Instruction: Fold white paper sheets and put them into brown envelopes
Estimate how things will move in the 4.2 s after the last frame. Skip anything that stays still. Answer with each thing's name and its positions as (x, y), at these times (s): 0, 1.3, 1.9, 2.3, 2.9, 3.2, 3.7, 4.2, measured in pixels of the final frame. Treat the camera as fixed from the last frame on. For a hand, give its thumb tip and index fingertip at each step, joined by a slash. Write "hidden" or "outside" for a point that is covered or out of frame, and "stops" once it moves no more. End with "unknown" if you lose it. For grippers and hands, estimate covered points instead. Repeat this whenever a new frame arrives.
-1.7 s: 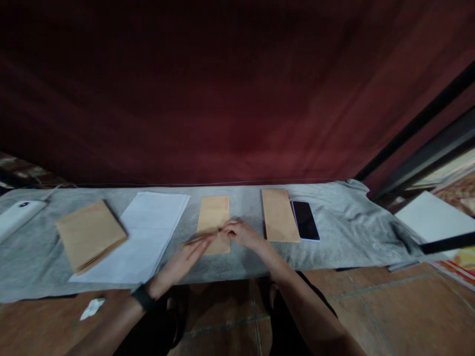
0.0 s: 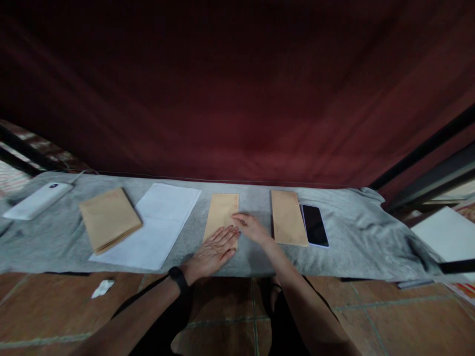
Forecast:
left hand: (234, 254)/(239, 237) (240, 281)/(244, 246) (238, 282)/(242, 248) (230, 277)/(240, 252) (210, 223)/(218, 219) (225, 218)/(228, 204) (236, 215)/(241, 205) (236, 248)/(243, 233)
right hand: (235, 221)/(229, 221) (227, 206)/(234, 195) (211, 215)/(213, 203) (209, 227)/(207, 217) (204, 267)/(199, 248) (202, 277)/(195, 256) (204, 275)/(194, 269) (241, 219)/(239, 223)

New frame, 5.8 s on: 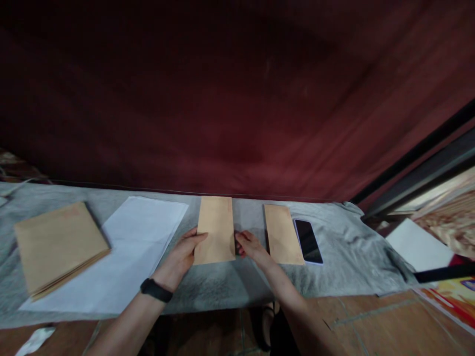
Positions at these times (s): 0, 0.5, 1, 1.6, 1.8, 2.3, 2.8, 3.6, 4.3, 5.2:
brown envelope: (215, 229) (219, 217) (234, 211) (283, 229) (282, 229) (282, 232) stops
left hand: (212, 235)/(212, 230) (217, 237)/(216, 232) (237, 242)/(234, 234) (242, 249)/(241, 245) (241, 251)/(241, 247) (257, 258)/(254, 251) unknown
right hand: (235, 236)/(236, 241) (234, 236)/(237, 237) (255, 227)/(257, 230) (296, 240)/(298, 242) (297, 245)/(297, 245) (302, 253)/(300, 255) (302, 253)/(302, 253) (300, 248)/(303, 252) (293, 238)/(288, 230) (277, 226)/(275, 217)

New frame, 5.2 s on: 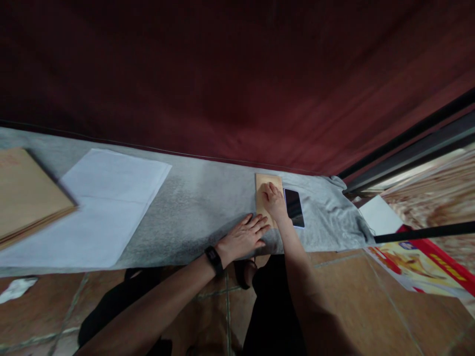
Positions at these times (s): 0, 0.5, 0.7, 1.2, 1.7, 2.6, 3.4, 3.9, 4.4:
left hand: (265, 244)/(271, 229) (263, 243)/(270, 229) (262, 243)/(270, 228) (263, 243)/(270, 228) (263, 244)/(269, 230) (210, 210)/(215, 193) (143, 201)/(132, 194) (143, 205)/(135, 196) (140, 213)/(138, 196)
right hand: (264, 194)/(263, 186) (262, 187)/(263, 180) (262, 186)/(262, 179) (260, 192)/(262, 183) (258, 210)/(258, 200) (242, 203)/(238, 195) (227, 203)/(224, 194) stops

